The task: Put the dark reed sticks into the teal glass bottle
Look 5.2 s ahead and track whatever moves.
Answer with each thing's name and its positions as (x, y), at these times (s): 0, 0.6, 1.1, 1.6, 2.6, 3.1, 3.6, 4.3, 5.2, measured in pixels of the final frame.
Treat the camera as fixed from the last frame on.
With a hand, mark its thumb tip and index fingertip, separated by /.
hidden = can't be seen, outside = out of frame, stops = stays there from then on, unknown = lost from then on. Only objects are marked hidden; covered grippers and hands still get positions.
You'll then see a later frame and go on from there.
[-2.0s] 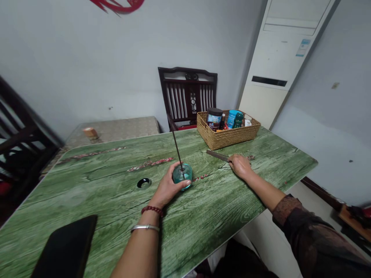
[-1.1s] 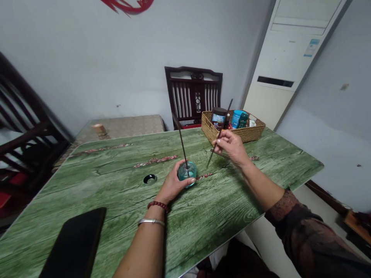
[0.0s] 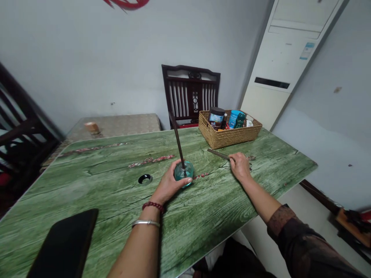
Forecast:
dark reed stick: hidden hidden (225, 163) (225, 167) (185, 137) hidden hidden hidden hidden
dark reed stick: hidden hidden hidden hidden hidden hidden (227, 166) (203, 125) hidden
right hand: (231, 158)/(228, 156) (230, 163)/(228, 160) (227, 164)/(227, 162) (226, 166)/(226, 168) (182, 150)/(184, 147) (229, 158)/(226, 157) (229, 165)/(227, 166) (197, 133)/(199, 132) (230, 154)/(226, 153)

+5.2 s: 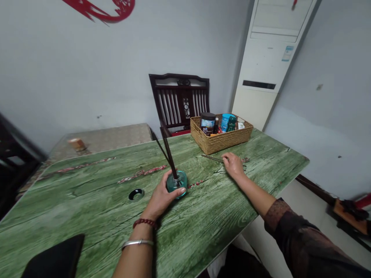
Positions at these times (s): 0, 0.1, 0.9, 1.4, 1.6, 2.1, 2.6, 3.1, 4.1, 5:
dark reed stick: hidden hidden (221, 171) (207, 136) (189, 138) hidden hidden hidden hidden hidden
dark reed stick: hidden hidden (220, 164) (220, 164) (220, 164) (220, 164) (224, 161) (222, 165) (184, 141) hidden
right hand: (224, 159)/(221, 158) (228, 161)/(225, 160) (221, 171)/(221, 170) (205, 143)/(206, 141) (185, 144)/(190, 143) (176, 164)/(177, 161) (229, 161)/(229, 159) (226, 163)/(226, 165) (184, 150)/(189, 149) (188, 167)/(186, 162)

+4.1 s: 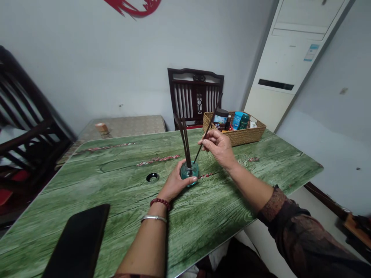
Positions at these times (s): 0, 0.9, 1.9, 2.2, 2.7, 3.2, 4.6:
teal glass bottle: (190, 173) (189, 173) (181, 147) (183, 145) (183, 145) (183, 145) (194, 177)
bunch of dark reed sticks: hidden (185, 142) (176, 120) (178, 120) (178, 120) (178, 120) (191, 140)
left hand: (197, 178)/(190, 161) (197, 179)/(188, 162) (184, 147)/(172, 138) (172, 160)/(164, 150) (174, 164)/(164, 147) (173, 165)/(164, 152) (196, 177)/(188, 161)
right hand: (201, 140)/(204, 139) (200, 158)/(198, 153) (202, 162)/(201, 159) (205, 160)/(206, 157) (211, 137)/(208, 123) (204, 155)/(200, 145) (186, 151)/(184, 158)

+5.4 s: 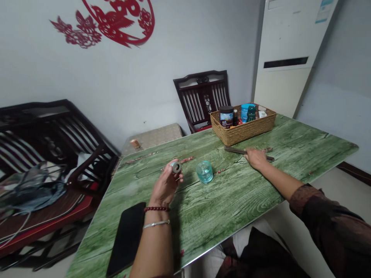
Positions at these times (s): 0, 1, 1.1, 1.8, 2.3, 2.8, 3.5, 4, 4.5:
silver ring bottle cap: (176, 168) (202, 164) (201, 163) (202, 163) (202, 163) (202, 164) (199, 164) stops
left hand: (174, 166)/(177, 162) (205, 169)/(200, 161) (204, 169)/(200, 161) (208, 168)/(198, 158) (204, 167)/(198, 155) (207, 169)/(197, 154) (178, 171)/(175, 177) (188, 186)/(184, 197) (195, 184)/(186, 197)
right hand: (245, 156)/(247, 153) (201, 182)/(201, 162) (200, 182)/(202, 163) (201, 182)/(201, 164) (200, 181)/(202, 163) (200, 182)/(202, 164) (205, 165)/(209, 153) (230, 160)/(237, 170) (219, 174)/(231, 179)

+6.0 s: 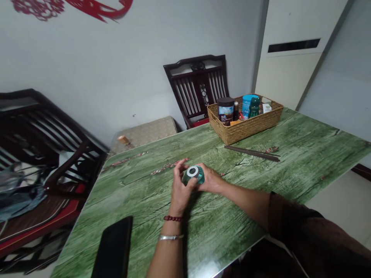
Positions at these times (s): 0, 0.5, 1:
left hand: (198, 177)/(186, 160) (176, 173)/(177, 160) (193, 177)/(182, 159)

